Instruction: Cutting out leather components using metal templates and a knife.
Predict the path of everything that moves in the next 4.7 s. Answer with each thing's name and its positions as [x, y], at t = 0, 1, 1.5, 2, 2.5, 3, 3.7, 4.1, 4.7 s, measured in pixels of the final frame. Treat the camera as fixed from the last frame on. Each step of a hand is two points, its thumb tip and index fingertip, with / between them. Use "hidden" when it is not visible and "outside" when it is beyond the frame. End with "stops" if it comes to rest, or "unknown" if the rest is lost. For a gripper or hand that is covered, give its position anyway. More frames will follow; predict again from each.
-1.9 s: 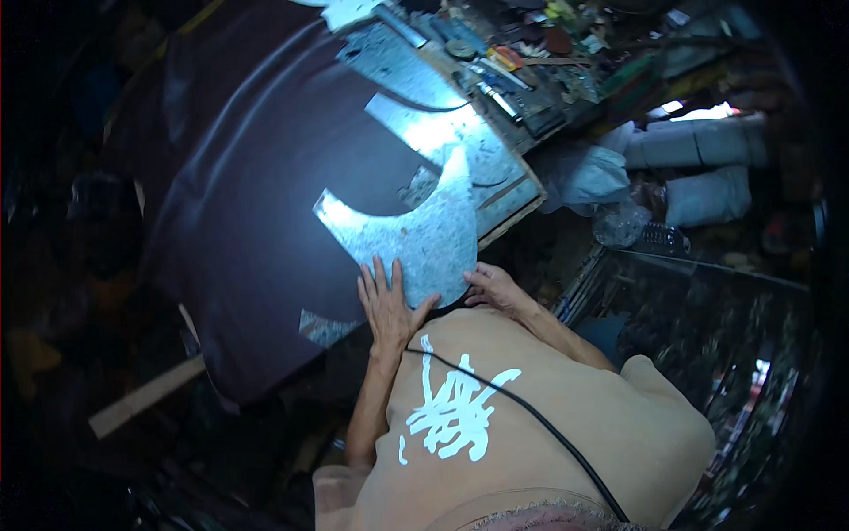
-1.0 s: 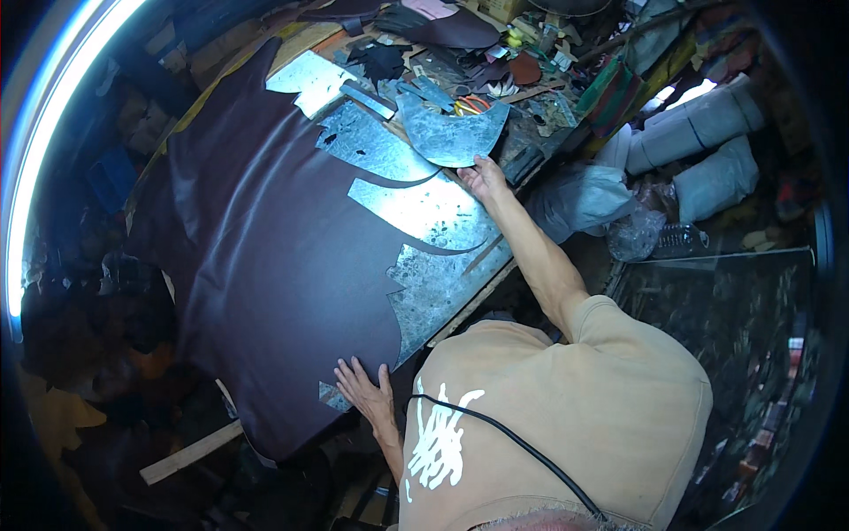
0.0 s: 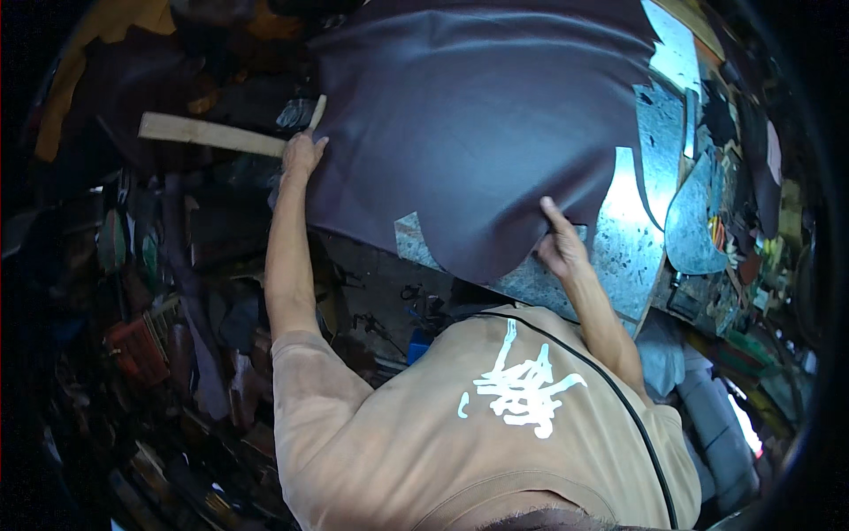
dark purple-brown leather hide: [484, 126] [488, 76] [519, 134] [510, 129] [509, 104] [512, 114] [524, 106] stops
left hand: [326, 139]/[311, 131] outside [468, 98]/[436, 78] [453, 42]/[425, 32] outside [469, 94]/[454, 78] outside outside [443, 151]/[433, 136]
right hand: [548, 201]/[538, 199] outside [555, 267]/[569, 248] [514, 290]/[540, 263] [574, 313]/[581, 298] [535, 294]/[529, 294] [578, 285]/[573, 292] [597, 150]/[613, 146] [601, 228]/[616, 206]

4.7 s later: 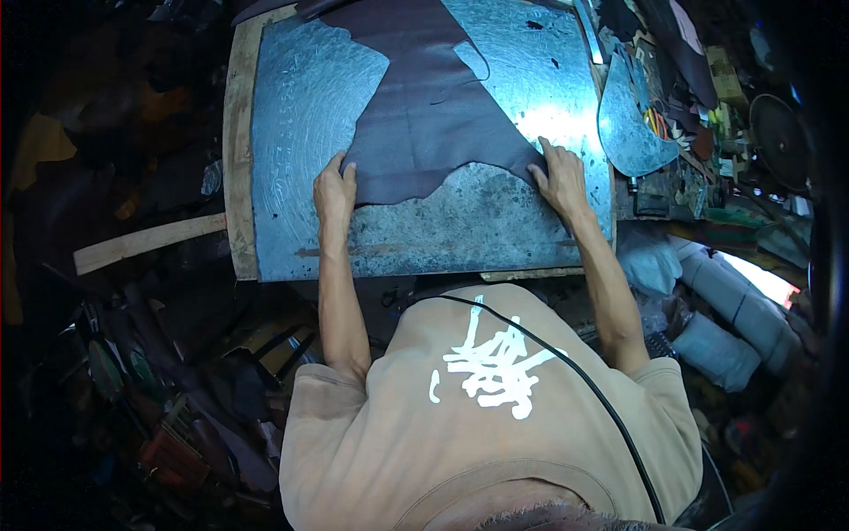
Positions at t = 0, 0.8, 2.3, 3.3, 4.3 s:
U-shaped metal template: [626, 130] [633, 126] [484, 89] [448, 134] [461, 135]
left hand: [352, 161]/[338, 150] [477, 137]/[451, 102] [381, 113]/[368, 75] [409, 245]/[390, 218] [403, 246]/[391, 221]
right hand: [537, 167]/[543, 140] [596, 157]/[601, 142] [623, 183]/[604, 144] [535, 213]/[550, 189] [532, 216]/[551, 195]

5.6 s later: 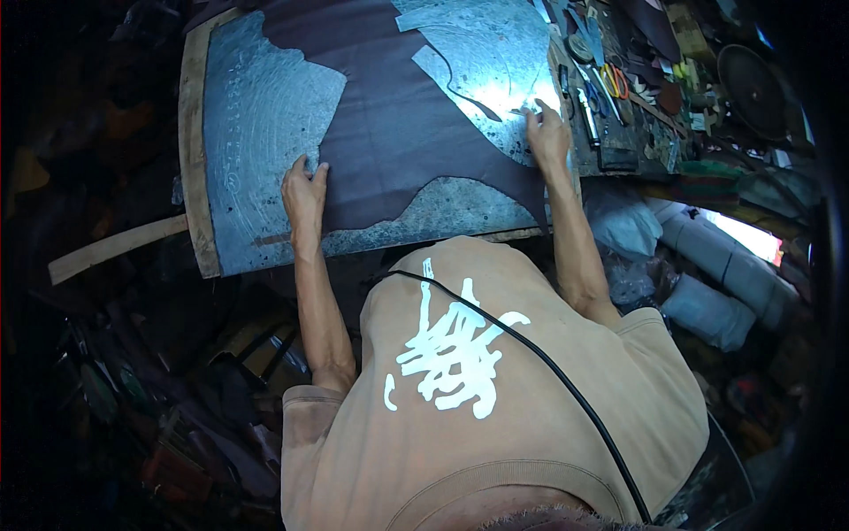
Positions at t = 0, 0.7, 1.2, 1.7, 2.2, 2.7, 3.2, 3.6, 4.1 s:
left hand: [324, 163]/[302, 155] [395, 179]/[370, 153] [492, 206]/[499, 165] [498, 212]/[524, 168] [477, 170]/[516, 155] [507, 193]/[544, 184] [513, 252]/[546, 245] [488, 230]/[517, 217] [510, 216]/[541, 202]
right hand: [526, 112]/[534, 102] [568, 137]/[571, 132] [582, 248]/[589, 242] [463, 372]/[468, 369] [503, 481]/[503, 473] [479, 486]/[481, 482] [444, 466]/[448, 464] [499, 502]/[502, 498] [494, 497]/[495, 493]

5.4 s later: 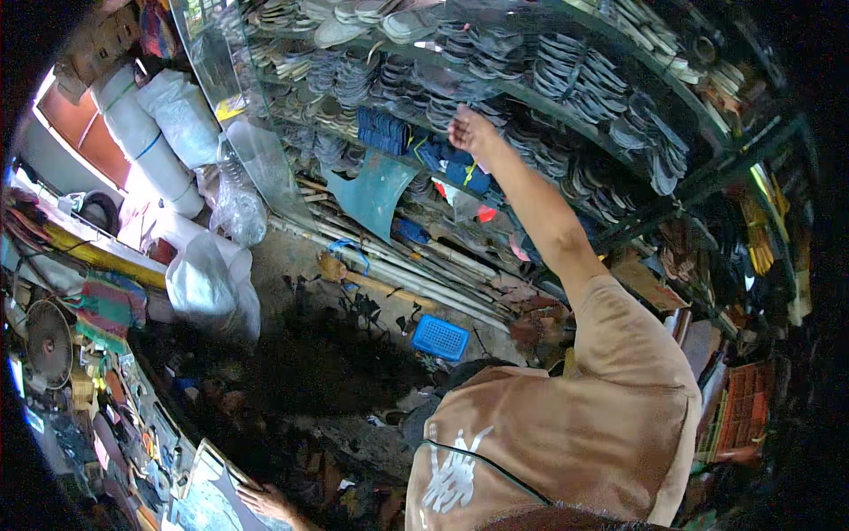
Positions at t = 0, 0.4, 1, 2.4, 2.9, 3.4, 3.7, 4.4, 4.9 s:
U-shaped metal template with center line: [663, 126] [663, 126] [663, 126] [661, 141] [637, 148] [612, 160] [612, 167] [575, 268] [477, 279]
left hand: [261, 489]/[235, 487] [263, 493]/[237, 493] [259, 471]/[230, 474] [264, 476]/[232, 479] [265, 484]/[235, 487] [272, 469]/[243, 471] [279, 453]/[255, 450] [270, 444]/[255, 434] [399, 330]/[396, 317]
right hand: [457, 104]/[453, 116] [464, 100]/[459, 104] [456, 110]/[443, 119] [650, 152]/[644, 147] [603, 178]/[600, 171] [582, 193]/[577, 186] [583, 198]/[577, 191] [527, 265]/[513, 261] [453, 314]/[427, 336]

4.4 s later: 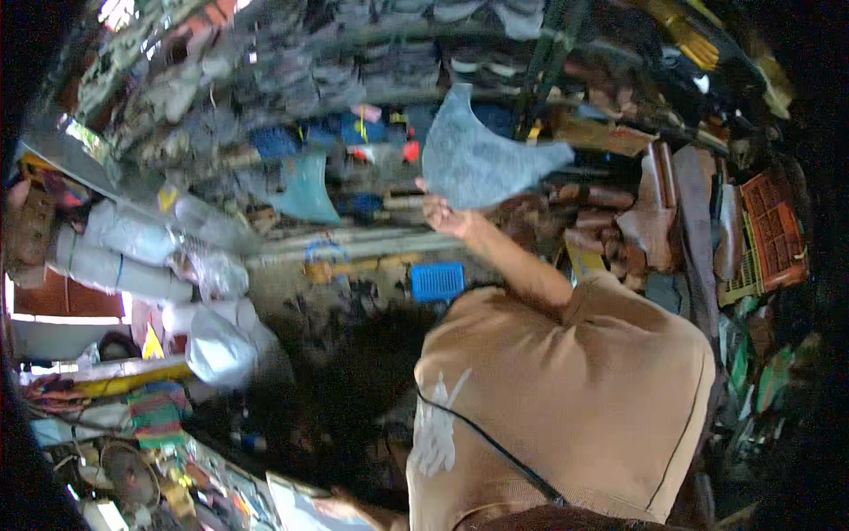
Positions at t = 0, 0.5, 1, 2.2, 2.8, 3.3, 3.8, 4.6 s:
U-shaped metal template with center line: [475, 162] [363, 226] [314, 354] outside stops
left hand: [314, 449]/[301, 446] [334, 303]/[336, 292] [308, 389]/[310, 371] [408, 529]/outside outside [420, 507]/[423, 522] [416, 504]/[421, 520] unknown
right hand: [442, 183]/[424, 187] [376, 265]/[364, 296] [407, 241]/[406, 242] [319, 506]/[317, 506] [336, 506]/[328, 514] [325, 502]/[322, 516] stops

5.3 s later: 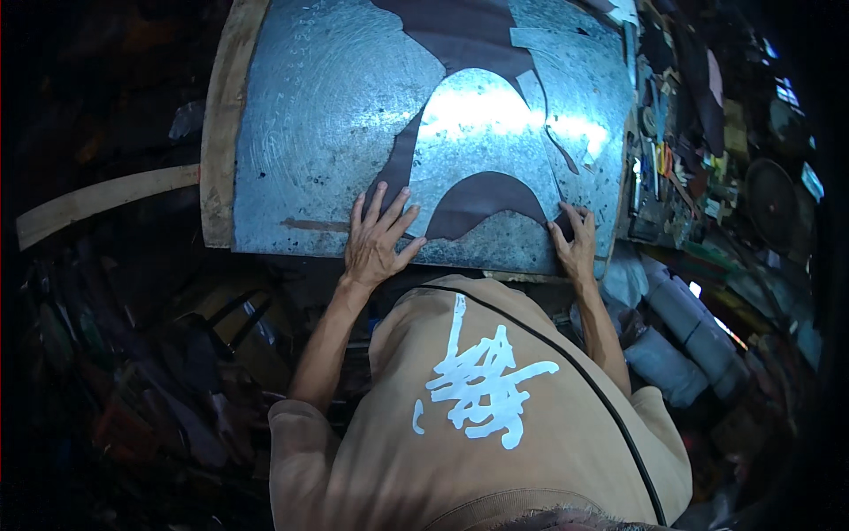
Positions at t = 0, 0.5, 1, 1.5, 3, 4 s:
U-shaped metal template with center line: [478, 129] [480, 129] [491, 128] [491, 142] stops
metal cutting knife: [635, 186] [635, 186] [635, 186] [635, 186] [440, 119] [424, 153]
left hand: [420, 242]/[413, 210] [418, 238]/[415, 207] [431, 177]/[441, 155] [438, 141]/[453, 121] [460, 164]/[466, 154] [413, 154]/[431, 146]
right hand: [552, 225]/[564, 204] [550, 224]/[561, 202] [550, 220]/[561, 200] [579, 207]/[585, 197] [429, 127]/[439, 118] [421, 166]/[431, 155]

